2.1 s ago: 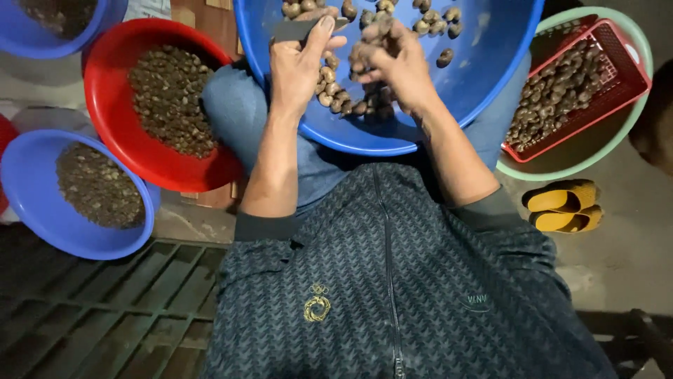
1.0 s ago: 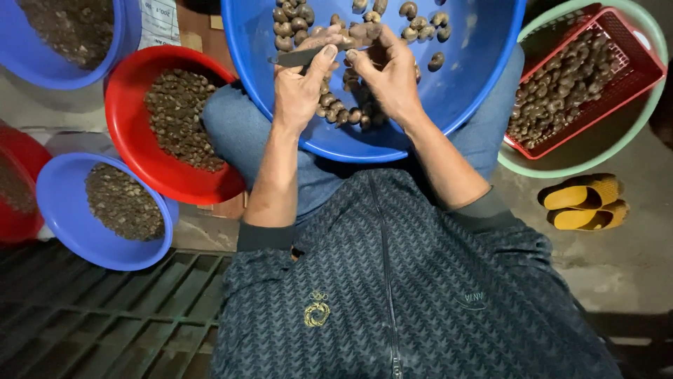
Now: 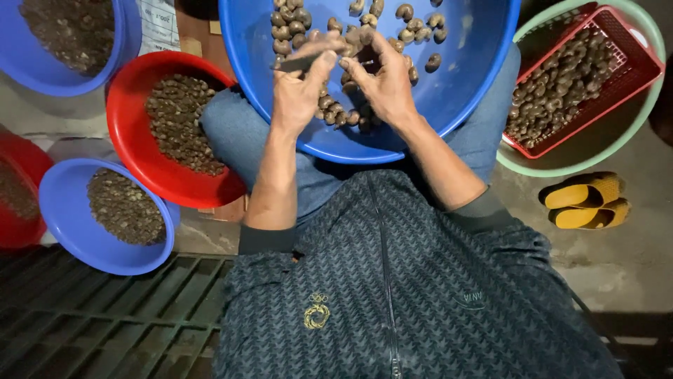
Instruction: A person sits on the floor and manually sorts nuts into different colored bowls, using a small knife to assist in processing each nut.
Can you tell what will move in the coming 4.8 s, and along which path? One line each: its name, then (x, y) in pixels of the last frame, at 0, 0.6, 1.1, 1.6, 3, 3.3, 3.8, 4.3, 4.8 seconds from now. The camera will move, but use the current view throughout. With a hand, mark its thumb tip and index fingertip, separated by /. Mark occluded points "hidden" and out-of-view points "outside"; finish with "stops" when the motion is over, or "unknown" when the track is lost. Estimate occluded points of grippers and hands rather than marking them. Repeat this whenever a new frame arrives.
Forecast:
small dark knife: (301, 62) (292, 60) (281, 51) (279, 51) (269, 54) (273, 50) (292, 60) (299, 64) (298, 65)
handful of brown cashew nuts: (352, 43) (346, 48) (474, 21) hidden hidden hidden hidden hidden hidden
handful of brown cashew nuts: hidden hidden hidden hidden hidden (338, 16) (345, 38) (346, 45) (346, 44)
left hand: (332, 59)/(339, 50) (327, 56)/(330, 40) (304, 42)/(307, 29) (303, 42)/(308, 37) (291, 38)/(293, 24) (297, 37)/(298, 24) (319, 52)/(324, 38) (323, 57)/(328, 43) (326, 60)/(331, 45)
right hand: (340, 64)/(346, 40) (351, 57)/(339, 48) (472, 22)/(471, 1) (615, 73)/(612, 73) outside (335, 11)/outside (335, 55)/(341, 23) (334, 62)/(342, 38) (333, 63)/(345, 45)

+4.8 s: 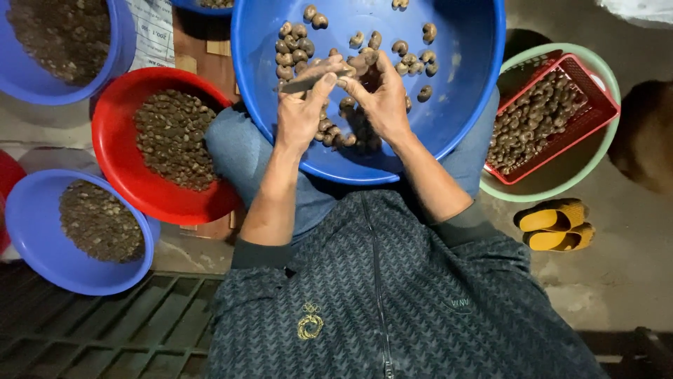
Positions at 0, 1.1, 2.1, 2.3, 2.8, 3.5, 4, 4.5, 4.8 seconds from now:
small dark knife: (307, 83) (309, 85) (287, 76) (282, 73) (268, 71) (242, 76) (256, 72) (296, 81) (298, 82)
handful of brown cashew nuts: (352, 67) (350, 68) (506, 82) hidden hidden hidden hidden hidden hidden
handful of brown cashew nuts: hidden hidden hidden hidden hidden (300, 12) (306, 34) (340, 58) (341, 65)
left hand: (333, 80)/(338, 67) (334, 80)/(337, 67) (309, 68)/(311, 56) (303, 63)/(305, 52) (286, 62)/(287, 47) (259, 58)/(263, 44) (275, 58)/(278, 43) (324, 72)/(327, 58) (325, 74)/(328, 61)
right hand: (339, 83)/(350, 68) (355, 68)/(347, 72) (517, 61)/(516, 55) (564, 88)/(559, 82) (560, 65)/(569, 55) (309, 26)/(301, 6) (311, 28)/(308, 16) (349, 63)/(341, 43) (343, 79)/(343, 49)

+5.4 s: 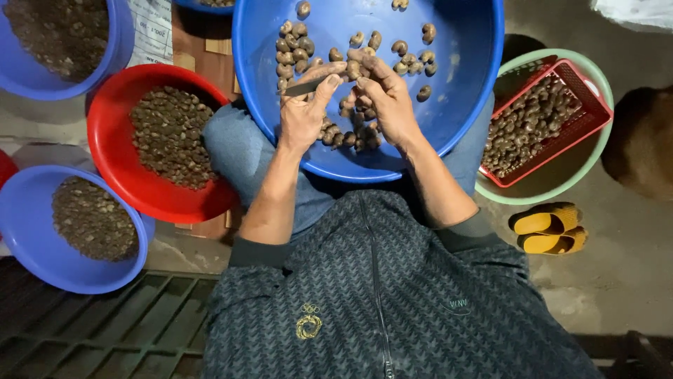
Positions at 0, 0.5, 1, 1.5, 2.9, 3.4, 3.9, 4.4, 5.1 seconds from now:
small dark knife: (308, 86) (312, 89) (311, 87) (312, 86) (233, 72) (240, 76) (286, 81) (308, 89) (314, 91)
left hand: (338, 82)/(342, 69) (342, 83)/(346, 71) (341, 84)/(344, 70) (341, 85)/(344, 70) (256, 59)/(255, 40) (260, 64)/(272, 54) (313, 76)/(314, 61) (332, 87)/(337, 76) (338, 91)/(342, 82)
right hand: (360, 84)/(351, 54) (349, 88)/(349, 64) (349, 90)/(351, 71) (355, 86)/(346, 71) (451, 69)/(453, 49) (333, 134)/(322, 118) (337, 99)/(336, 88) (350, 89)/(349, 67) (342, 101)/(348, 75)

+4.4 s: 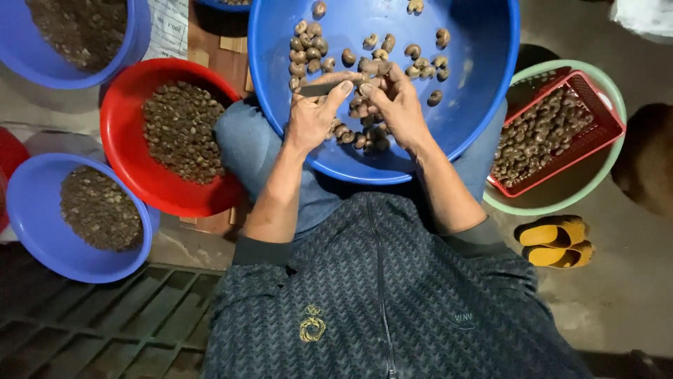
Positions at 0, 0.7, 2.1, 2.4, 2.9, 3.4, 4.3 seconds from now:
small dark knife: (324, 88) (329, 91) (329, 90) (329, 90) (314, 72) (276, 67) (281, 75)
left hand: (348, 87)/(354, 76) (354, 92)/(358, 82) (354, 89)/(359, 79) (353, 88)/(358, 77) (334, 66)/(337, 59) (303, 61)/(316, 60) (302, 67)/(304, 56)
right hand: (365, 90)/(366, 68) (356, 101)/(364, 76) (364, 91)/(360, 79) (372, 87)/(360, 78) (562, 110)/(583, 100) (584, 86)/(598, 76) (306, 117)/(301, 98)

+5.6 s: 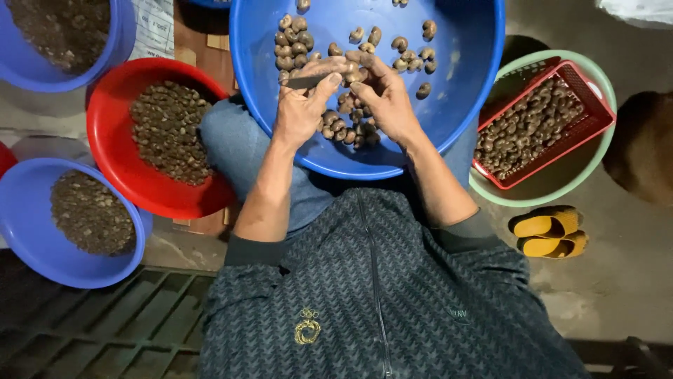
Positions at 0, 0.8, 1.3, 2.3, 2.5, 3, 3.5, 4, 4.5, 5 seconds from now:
small dark knife: (310, 81) (312, 78) (313, 82) (319, 85) (318, 90) (318, 91) (302, 72) (296, 67) (282, 65) (287, 67)
handful of brown cashew nuts: (354, 74) (355, 76) (353, 79) (356, 83) (363, 82) (366, 83) (454, 95) hidden hidden hidden
left hand: (339, 79)/(346, 70) (340, 73)/(346, 69) (342, 75)/(347, 71) (347, 78)/(352, 74) (348, 83)/(355, 77) (349, 82)/(358, 75) (326, 66)/(330, 53) (318, 60)/(320, 49) (306, 55)/(312, 45) (310, 60)/(316, 51)
right hand: (356, 88)/(349, 56) (352, 89)/(360, 63) (352, 95)/(360, 73) (353, 91)/(357, 72) (358, 89)/(351, 71) (363, 87)/(349, 73) (456, 95)/(450, 73) (596, 135)/(602, 128) (462, 63)/(461, 46) (352, 95)/(345, 85)

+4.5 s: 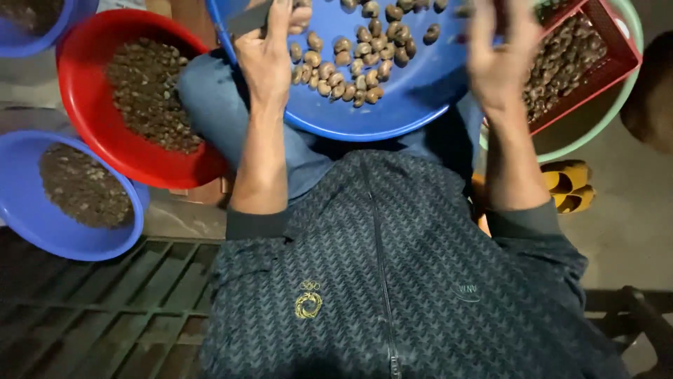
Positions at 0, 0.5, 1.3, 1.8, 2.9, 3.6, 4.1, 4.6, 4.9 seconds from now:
small dark knife: (256, 18) (262, 21) (285, 22) (287, 28) (289, 34) (296, 39) (294, 39) (293, 36) (297, 41)
handful of brown cashew nuts: hidden hidden (351, 16) hidden (333, 33) (351, 21) (350, 26) (350, 28) (353, 32)
left hand: (283, 4)/outside (288, 10)/outside (310, 14)/(312, 2) (311, 19)/(316, 11) (316, 22)/(322, 14) (327, 25)/(337, 17) (326, 27)/(336, 17) (323, 29)/(333, 20) (331, 29)/(337, 19)
right hand: (472, 6)/outside (345, 52)/(337, 40) (346, 45)/(351, 23) (329, 89)/(319, 70) (331, 49)/(335, 41) (352, 30)/(350, 27) (350, 35)/(350, 6) (352, 43)/(353, 23) (349, 47)/(354, 28)

